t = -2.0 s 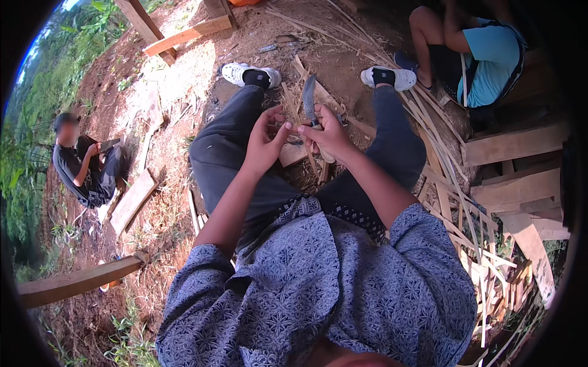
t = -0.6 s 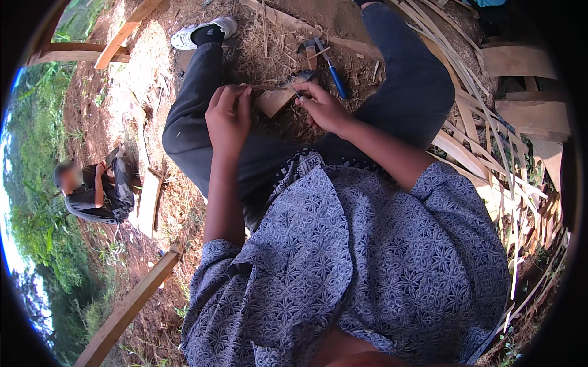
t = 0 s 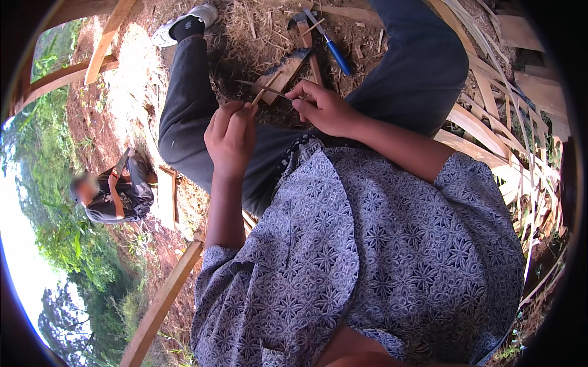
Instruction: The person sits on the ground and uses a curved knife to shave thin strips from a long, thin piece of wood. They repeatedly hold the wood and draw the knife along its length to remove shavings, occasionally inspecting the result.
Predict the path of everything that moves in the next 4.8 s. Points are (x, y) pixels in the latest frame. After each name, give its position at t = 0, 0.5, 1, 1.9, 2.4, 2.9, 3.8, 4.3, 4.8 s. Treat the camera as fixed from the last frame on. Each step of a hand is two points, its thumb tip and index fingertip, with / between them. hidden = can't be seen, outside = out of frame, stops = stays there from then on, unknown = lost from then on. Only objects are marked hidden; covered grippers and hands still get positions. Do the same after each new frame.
curved knife with wooden handle: (287, 96) (283, 98) (284, 97) (285, 106) (282, 125) (291, 119) (291, 116) (303, 110) (298, 111)
thin wooden strip: (265, 88) (264, 90) (266, 89) (267, 90) (270, 103) (275, 110) stops
left hand: (251, 107)/(248, 107) (249, 108)/(246, 109) (249, 110)/(248, 111) (254, 117)/(252, 117) (254, 136)/(259, 137) (261, 143)/(263, 151) (257, 143)/(256, 150) (258, 138)/(253, 147) (260, 141)/(260, 144)
right hand: (295, 104)/(292, 99) (292, 104)/(287, 98) (288, 111)/(284, 106) (295, 112)/(291, 107) (292, 133)/(286, 125) (299, 130)/(298, 126) (295, 122)/(296, 119) (306, 117)/(308, 115) (303, 124)/(301, 122)

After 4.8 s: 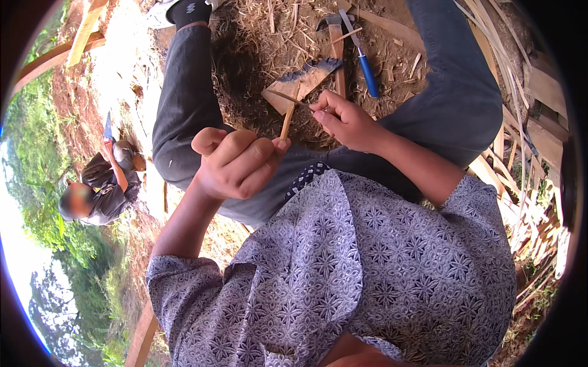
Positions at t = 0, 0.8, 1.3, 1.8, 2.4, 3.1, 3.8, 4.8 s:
curved knife with wooden handle: (310, 107) (295, 126) (329, 145) (312, 141) (320, 117) (299, 70) (312, 31) (335, 36)
thin wooden strip: (290, 111) (273, 99) (284, 99) (297, 111) (299, 93) (270, 52) (245, 20) (289, 65)
left hand: (273, 143)/(276, 149) (246, 128)/(244, 132) (265, 125)/(262, 128) (292, 141)/(291, 148) (291, 125)/(287, 125) (263, 66)/(240, 49) (254, 34)/(269, 34) (279, 118)/(298, 135)
right hand: (314, 123)/(311, 119) (303, 136)/(296, 128) (330, 133)/(313, 133) (321, 149)/(316, 142) (326, 124)/(322, 119) (301, 72)/(300, 66) (309, 14)/(307, 16) (355, 42)/(344, 21)

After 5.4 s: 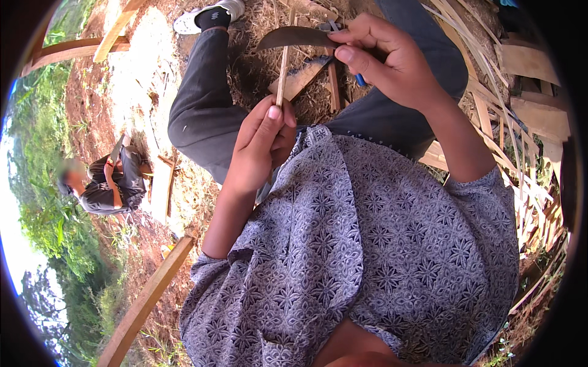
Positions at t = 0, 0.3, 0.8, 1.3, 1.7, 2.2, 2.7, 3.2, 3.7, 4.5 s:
curved knife with wooden handle: (331, 39) (313, 45) (439, 18) (321, 41) (423, 21) (313, 56) (409, 27) (342, 22) (326, 57) (343, 37)
thin wooden strip: (285, 61) (288, 61) (273, 69) (285, 63) (269, 76) (278, 68) (288, 79) (294, 79) (282, 79) (281, 82)
left hand: (276, 104)/(291, 122) (280, 105)/(294, 123) (268, 117)/(283, 133) (279, 110)/(291, 123) (266, 122)/(277, 132) (273, 114)/(283, 125) (282, 124)/(289, 134) (286, 127)/(292, 140) (279, 124)/(288, 130) (278, 127)/(288, 126)
right hand: (343, 52)/(331, 40) (322, 58)/(314, 47) outside (327, 56)/(321, 43) outside (321, 65)/(315, 52) outside (346, 40)/(342, 27) (328, 71)/(322, 59) (345, 52)/(337, 38)

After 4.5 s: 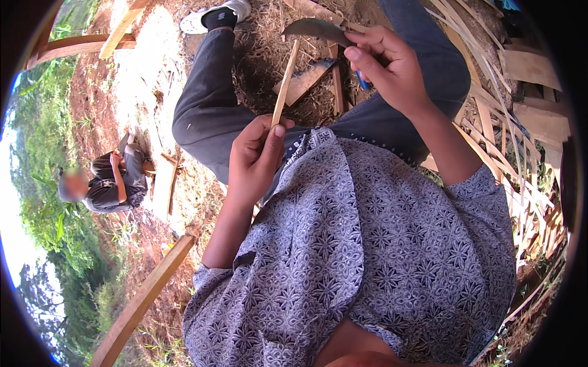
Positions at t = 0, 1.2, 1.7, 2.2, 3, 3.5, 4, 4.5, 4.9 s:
curved knife with wooden handle: (347, 40) (390, 9) (332, 63) (432, 35) (373, 12) (322, 75) (428, 42) (307, 88) (406, 28)
thin wooden strip: (286, 83) (293, 95) (289, 92) (272, 93) (291, 86) (279, 86) (283, 96) (279, 81) (291, 96)
left hand: (282, 127)/(291, 126) (281, 139)/(286, 124) (282, 135)/(288, 121) (266, 137)/(275, 124) (279, 134)/(284, 117) (276, 128)/(278, 111) (278, 142)/(278, 123) (275, 127)/(274, 110) (282, 139)/(282, 121)
right hand: (349, 55)/(342, 40) (397, 3)/(395, 4) (333, 75)/(331, 64) (434, 3)/(431, 2) (376, 21)/(374, 10) (323, 90)/(319, 76) outside (310, 99)/(307, 85) (412, 8)/outside

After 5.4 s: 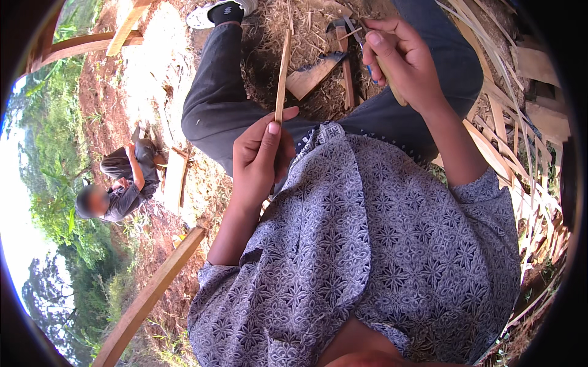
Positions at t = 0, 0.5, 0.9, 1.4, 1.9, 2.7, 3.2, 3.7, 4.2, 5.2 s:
curved knife with wooden handle: (375, 50) (316, 70) (419, 29) (325, 81) (347, 43) (324, 80) (453, 19) (337, 46) (306, 54) (342, 86)
thin wooden strip: (283, 76) (284, 77) (292, 86) (287, 71) (295, 71) (293, 66) (296, 79) (306, 58) (293, 71) (293, 69)
left hand: (272, 122)/(293, 111) (280, 123)/(286, 106) (284, 136)/(289, 117) (283, 121)/(283, 108) (289, 122)/(291, 106) (278, 116)/(284, 104) (283, 123)/(290, 112) (313, 69)/(305, 66) (256, 54)/(254, 41) (269, 74)/(264, 70)
right hand: (371, 39)/(362, 35) (319, 80)/(316, 67) outside (328, 90)/(321, 75) (359, 46)/(356, 32) (330, 90)/(322, 72) outside (312, 49)/(316, 22) (285, 66)/(277, 39) (344, 86)/(339, 70)

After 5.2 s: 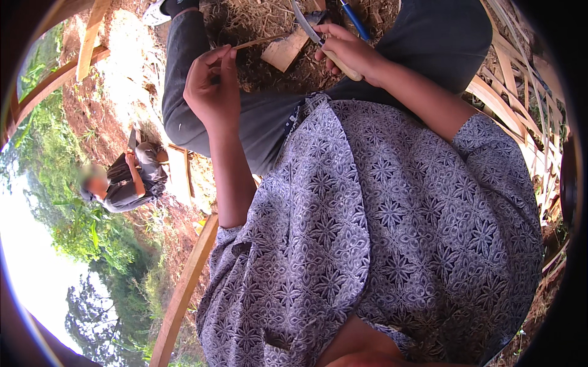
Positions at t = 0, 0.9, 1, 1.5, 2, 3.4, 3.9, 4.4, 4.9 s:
curved knife with wooden handle: (322, 44) (304, 53) (321, 40) (336, 30) outside hidden outside outside hidden
thin wooden strip: (257, 41) (285, 62) (295, 53) (307, 55) (249, 15) outside outside outside outside
left hand: (233, 53)/(227, 51) (265, 68)/(258, 65) (267, 66)/(260, 59) (276, 49)/(280, 43) (252, 24)/(241, 9) (98, 21)/outside (128, 10)/outside (129, 21)/(151, 9) (150, 23)/outside
right hand: (323, 44)/(314, 28) (307, 57)/(300, 48) (322, 46)/(318, 41) (339, 22)/(333, 25) outside unknown

